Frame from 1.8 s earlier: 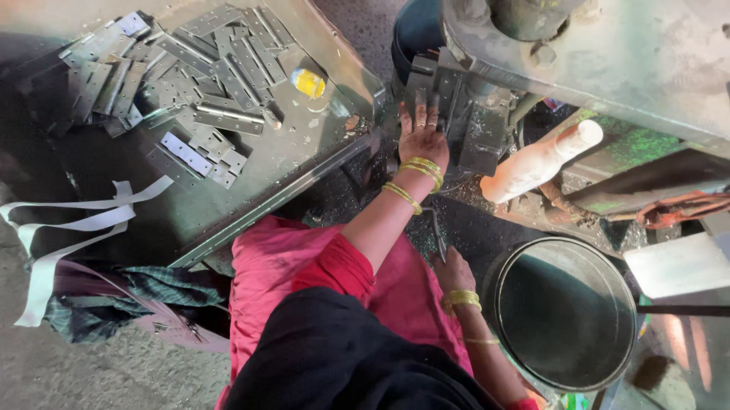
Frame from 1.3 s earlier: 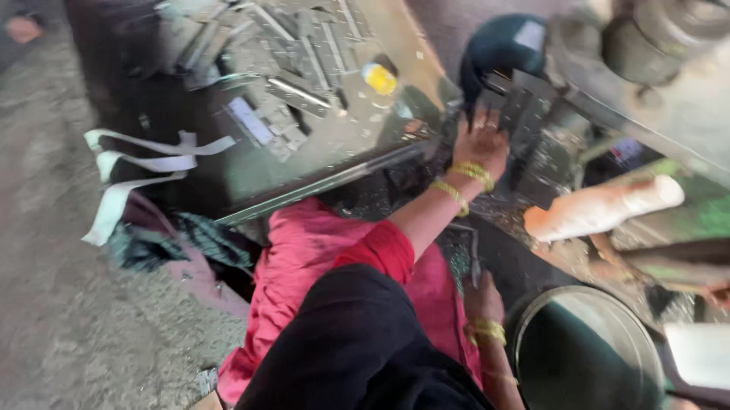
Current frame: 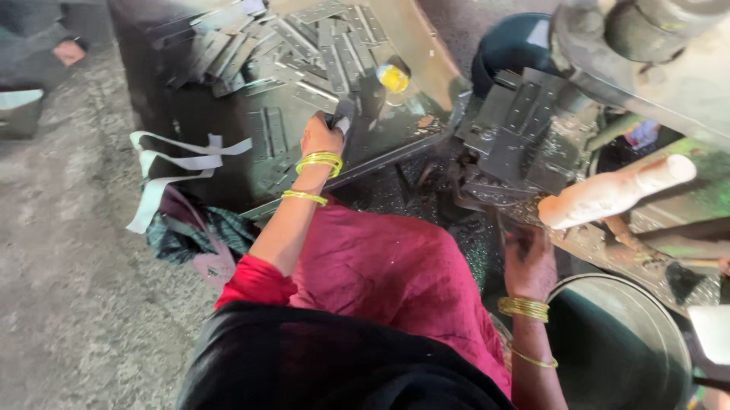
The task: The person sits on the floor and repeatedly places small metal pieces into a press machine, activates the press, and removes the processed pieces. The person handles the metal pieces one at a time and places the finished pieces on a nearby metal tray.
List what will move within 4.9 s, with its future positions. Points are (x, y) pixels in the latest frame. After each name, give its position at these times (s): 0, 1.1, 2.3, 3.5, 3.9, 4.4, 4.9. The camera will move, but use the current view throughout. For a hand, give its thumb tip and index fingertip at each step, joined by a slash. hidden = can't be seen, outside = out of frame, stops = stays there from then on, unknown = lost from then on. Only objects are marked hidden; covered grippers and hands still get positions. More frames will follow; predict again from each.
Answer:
bent metal press lever: (497, 228) (496, 239) (482, 256) (506, 230) (506, 230) (491, 243) (483, 256)
steel hinge: (343, 116) (514, 146) (527, 125) (522, 176) (519, 167) (515, 147) (520, 135)
left hand: (344, 129)/(340, 123) (502, 199)/(508, 177) (509, 153)/(513, 137) (496, 179)/(505, 162) (502, 179)/(496, 165) (505, 171)/(500, 155) (502, 168)/(499, 154)
right hand: (509, 236)/(522, 228) (494, 261)/(506, 253) (478, 266)/(486, 273) (532, 229)/(548, 222) (525, 239)/(533, 229) (484, 265)/(493, 265) (478, 267)/(488, 272)

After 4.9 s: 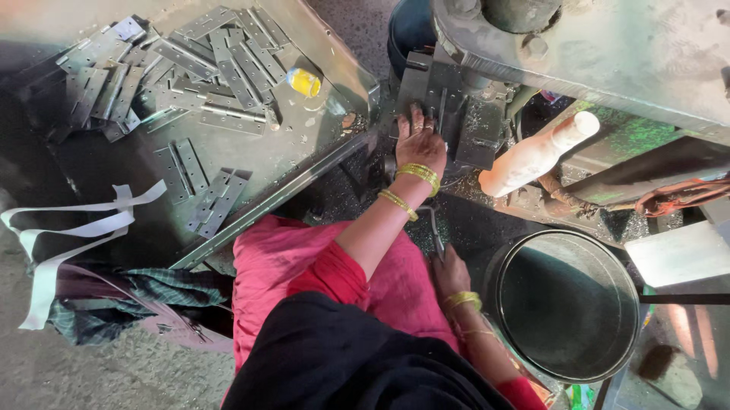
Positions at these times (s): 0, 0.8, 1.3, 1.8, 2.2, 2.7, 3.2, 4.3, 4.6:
bent metal press lever: (437, 237) (439, 234) (447, 218) (447, 218) (447, 218) (447, 218) (442, 224) (437, 234) (442, 232)
steel hinge: (440, 114) (445, 84) (446, 87) (446, 87) (446, 87) (447, 83) (448, 73) hidden hidden
steel hinge: (219, 202) (219, 202) (214, 200) (317, 148) (440, 135) (438, 135) (438, 122) (443, 95) (442, 82)
left hand: (432, 149)/(427, 135) (436, 123)/(429, 106) (283, 177)/(269, 164) (306, 152)/(307, 140) (445, 165)/(434, 149) (439, 168)/(431, 147) (440, 161)/(434, 142) (432, 134)/(433, 117) (435, 125)/(435, 109)
right hand: (435, 248)/(446, 249) (440, 250)/(450, 252) (468, 214)/(479, 205) (462, 215)/(467, 208) (459, 222)/(466, 215) (456, 222)/(463, 216) (439, 245)/(451, 248) (430, 246)/(440, 249) (437, 248)/(448, 250)

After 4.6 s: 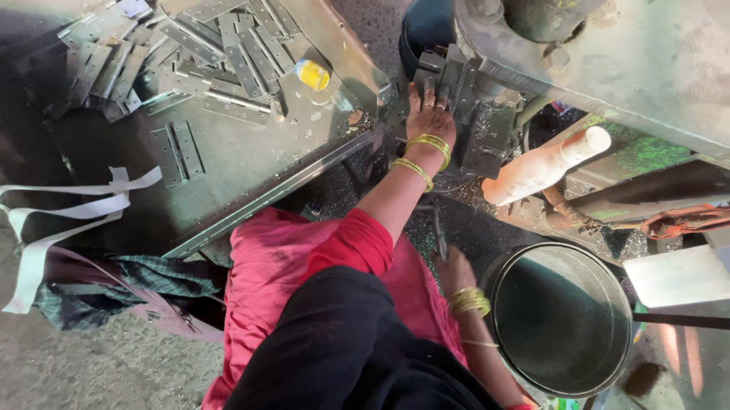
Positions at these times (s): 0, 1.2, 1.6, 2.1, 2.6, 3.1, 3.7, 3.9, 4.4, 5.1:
bent metal press lever: (440, 237) (444, 223) (437, 238) (441, 231) (435, 238) (435, 238) (442, 235) (453, 224) stops
steel hinge: (453, 85) (444, 142) (446, 136) (450, 125) (448, 120) (454, 98) (450, 87) (456, 90) stops
steel hinge: (237, 106) (237, 106) (237, 106) (237, 106) (237, 106) (237, 106) (237, 106) (237, 106) (257, 124) (447, 146)
steel hinge: hidden hidden hidden hidden hidden hidden hidden hidden (209, 102) (215, 116)
left hand: (442, 128)/(443, 112) (442, 174)/(432, 157) (438, 163)/(432, 148) (436, 158)/(433, 146) (437, 153)/(436, 141) (445, 142)/(444, 126) (423, 133)/(422, 111) (307, 123)/(301, 105) (255, 149)/(243, 117) (450, 173)/(456, 151)
right hand: (435, 253)/(445, 255) (436, 235)/(457, 222) (432, 253)/(443, 255) (433, 252)/(441, 254) (430, 250)/(441, 254) (429, 250)/(440, 254) (444, 248)/(458, 243) (481, 218)/(493, 213) (480, 205)/(489, 206) (474, 214)/(482, 207)

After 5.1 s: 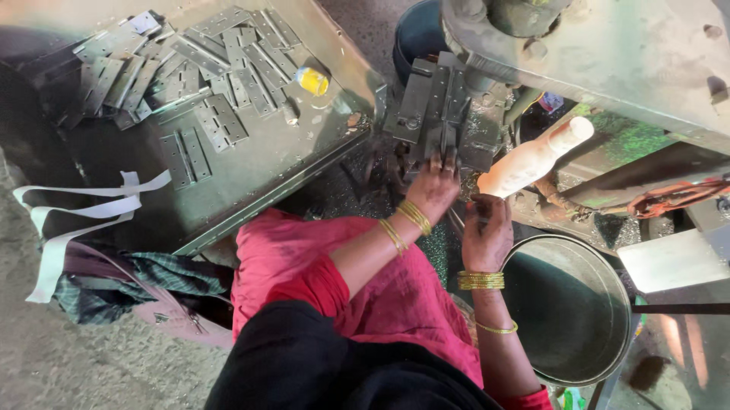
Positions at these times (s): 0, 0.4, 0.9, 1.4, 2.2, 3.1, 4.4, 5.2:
bent metal press lever: (455, 219) (455, 219) (438, 227) (444, 219) (441, 224) (447, 217) (437, 234) (436, 233)
steel hinge: (441, 142) (439, 139) (440, 132) (441, 116) (450, 104) (443, 133) (440, 127) (442, 114)
left hand: (445, 169)/(450, 148) (436, 172)/(433, 149) (433, 161)/(431, 149) (436, 147)/(430, 129) (438, 136)/(439, 128) (433, 167)/(431, 144) (437, 158)/(429, 148) (440, 146)/(432, 136)
right hand: (470, 205)/(477, 198) (456, 216)/(464, 207) (434, 244)/(446, 248) (437, 246)/(447, 249) (435, 247)/(443, 251) (464, 225)/(472, 210) (433, 251)/(444, 251) (433, 247)/(443, 248)

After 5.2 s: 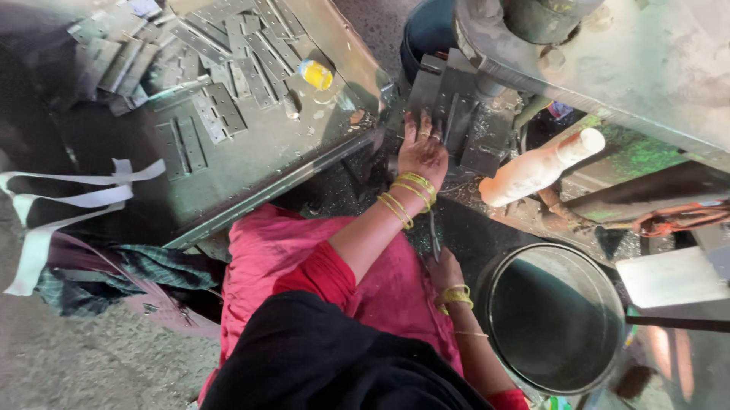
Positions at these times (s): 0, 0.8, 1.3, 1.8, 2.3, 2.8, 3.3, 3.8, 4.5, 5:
bent metal press lever: (435, 237) (435, 235) (448, 206) (448, 206) (448, 206) (448, 206) (448, 206) (445, 212) (430, 240) (433, 235)
steel hinge: (448, 116) (447, 82) hidden hidden hidden hidden hidden hidden hidden hidden
steel hinge: (219, 113) (219, 113) (221, 110) (245, 136) (259, 144) (259, 145) (418, 142) (446, 130) (444, 132) (444, 123)
left hand: (444, 149)/(437, 137) (446, 122)/(442, 105) (225, 128)/(210, 125) (235, 137)/(198, 125) (262, 153)/(243, 122) (248, 162)/(231, 147) (391, 162)/(402, 149) (439, 172)/(431, 155) (430, 165)/(430, 151) (433, 154)/(436, 133)
right hand: (431, 250)/(441, 251) (431, 256)/(439, 254) (472, 214)/(485, 195) (456, 212)/(474, 202) (455, 212)/(470, 204) (458, 215)/(472, 206) (462, 210)/(471, 202) (445, 228)/(457, 221) (424, 255)/(434, 252) (427, 249)/(438, 250)

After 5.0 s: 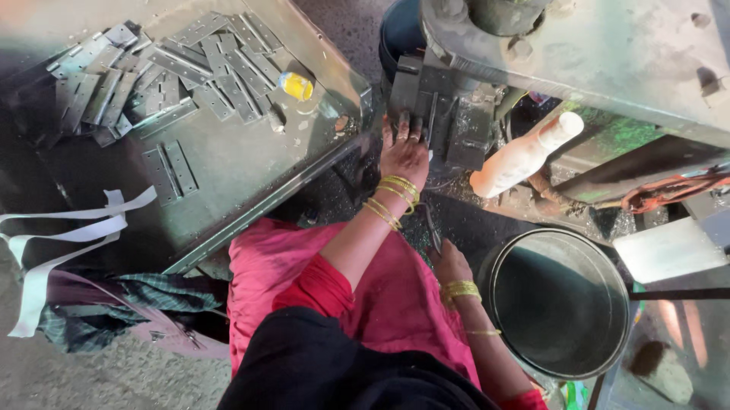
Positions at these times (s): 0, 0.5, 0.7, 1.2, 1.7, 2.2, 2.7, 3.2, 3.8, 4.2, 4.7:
bent metal press lever: (432, 230) (438, 219) (429, 234) (430, 235) (440, 211) (438, 215) (430, 233) (434, 229) (429, 234) (430, 236) (443, 213)
steel hinge: (431, 120) (436, 106) (437, 101) (438, 86) (446, 141) (428, 146) (429, 126) (432, 114) (436, 100) (438, 84) (428, 94)
left hand: (424, 151)/(424, 130) (427, 139)/(424, 126) (428, 134)/(425, 121) (427, 121)/(425, 104) (429, 157)/(430, 139) (427, 168)/(420, 149) (425, 160)/(420, 145) (422, 137)/(418, 110) (421, 134)/(412, 116) (423, 114)/(420, 88) (235, 154)/(204, 148)
right hand: (428, 245)/(439, 244) (432, 245)/(442, 249) (425, 248)/(434, 250) (424, 251)/(434, 253) (457, 210)/(463, 201) (430, 225)/(448, 208) (428, 251)/(437, 253) (429, 246)/(440, 250) (428, 247)/(438, 251) (429, 252)/(439, 252) (466, 202)/(476, 198)

